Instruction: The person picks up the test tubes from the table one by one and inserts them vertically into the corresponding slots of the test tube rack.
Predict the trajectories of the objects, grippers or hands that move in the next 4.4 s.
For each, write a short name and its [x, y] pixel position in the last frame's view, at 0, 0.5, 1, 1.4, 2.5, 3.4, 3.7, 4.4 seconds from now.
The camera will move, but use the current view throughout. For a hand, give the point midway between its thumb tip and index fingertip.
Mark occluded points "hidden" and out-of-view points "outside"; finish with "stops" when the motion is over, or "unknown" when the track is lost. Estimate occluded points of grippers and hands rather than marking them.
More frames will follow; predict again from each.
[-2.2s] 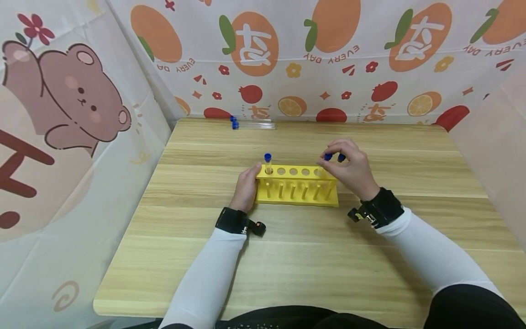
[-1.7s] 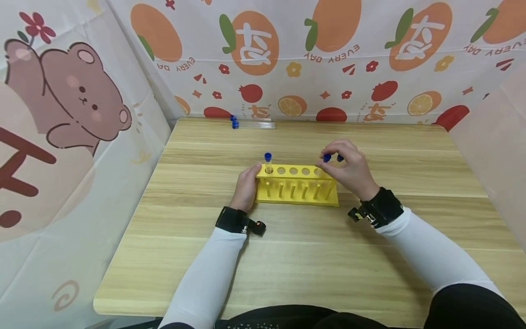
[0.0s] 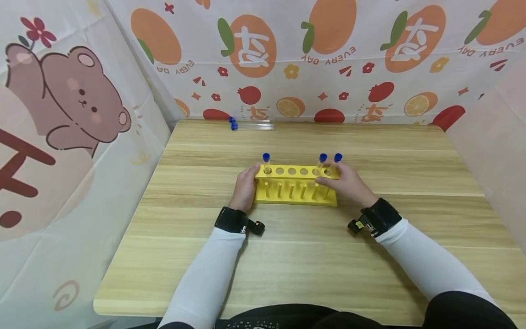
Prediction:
left hand: [248, 166] [248, 166] [238, 153] [230, 125] [244, 132] [238, 134] stops

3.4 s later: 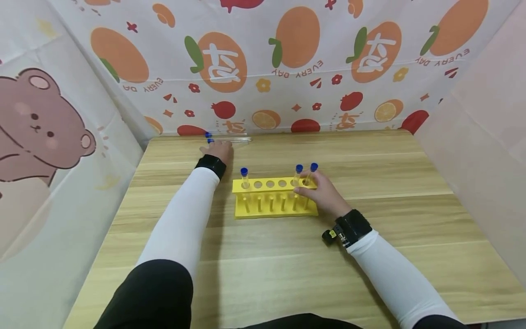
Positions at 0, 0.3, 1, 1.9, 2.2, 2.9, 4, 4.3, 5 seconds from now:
clear test tube with blue cap: [230, 141] [230, 140] [231, 141] [230, 142] [225, 130] [220, 115] [275, 150] [283, 161] [283, 168]
left hand: [214, 148] [212, 148] [216, 149] [223, 140] [219, 127] [212, 117] [266, 142] [275, 153] [275, 160]

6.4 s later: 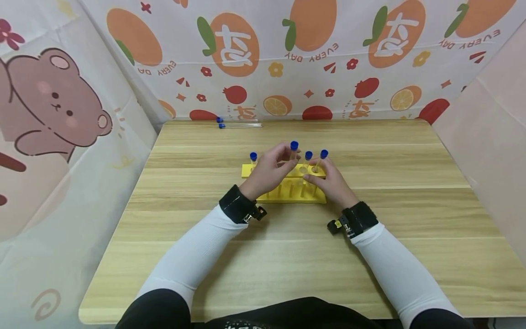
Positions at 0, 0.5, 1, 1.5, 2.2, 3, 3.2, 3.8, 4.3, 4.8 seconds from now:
left hand: [285, 157] [284, 162] [286, 165] [284, 166] [282, 165] [274, 150] [257, 135] [222, 110] [220, 121] [221, 134]

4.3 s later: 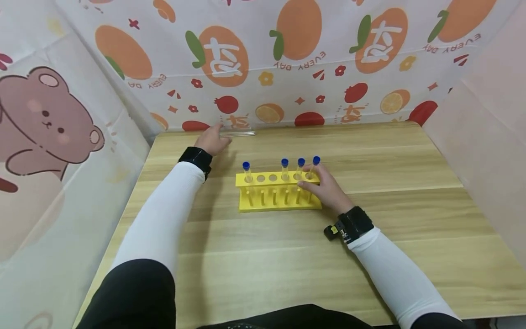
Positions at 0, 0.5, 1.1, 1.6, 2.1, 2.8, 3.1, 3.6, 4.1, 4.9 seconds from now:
clear test tube with blue cap: [234, 133] [234, 133] [235, 134] [232, 137] [228, 145] [213, 142] [215, 137] [224, 126] [233, 123] [262, 143]
left hand: [212, 130] [214, 143] [218, 143] [209, 140] [204, 149] [203, 141] [205, 133] [212, 114] [219, 101] [255, 130]

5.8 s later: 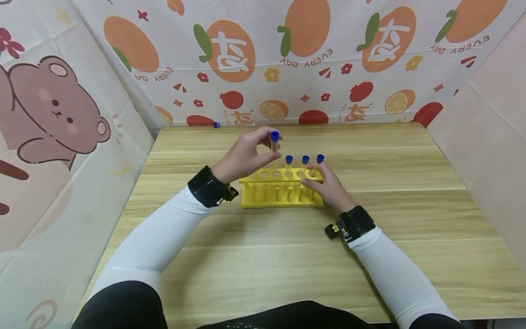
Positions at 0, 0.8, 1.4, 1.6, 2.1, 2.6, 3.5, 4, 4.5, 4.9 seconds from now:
clear test tube with blue cap: [275, 157] [277, 167] [276, 172] stops
left hand: [267, 148] [270, 159] [269, 166] [267, 167] [269, 169] [267, 170] [270, 168] [261, 134] [241, 122] [234, 122]

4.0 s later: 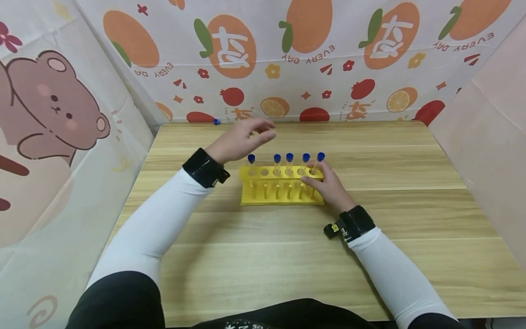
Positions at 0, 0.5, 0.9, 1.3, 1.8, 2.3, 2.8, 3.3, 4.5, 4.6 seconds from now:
clear test tube with blue cap: [232, 122] [232, 122] [232, 122] [232, 122] [232, 122] [235, 120] [236, 122] [236, 128] [227, 131] [225, 131]
left hand: [262, 131] [241, 119] [234, 119] [229, 123] [229, 126] [229, 126] [222, 128] [222, 130] [221, 125] [219, 126]

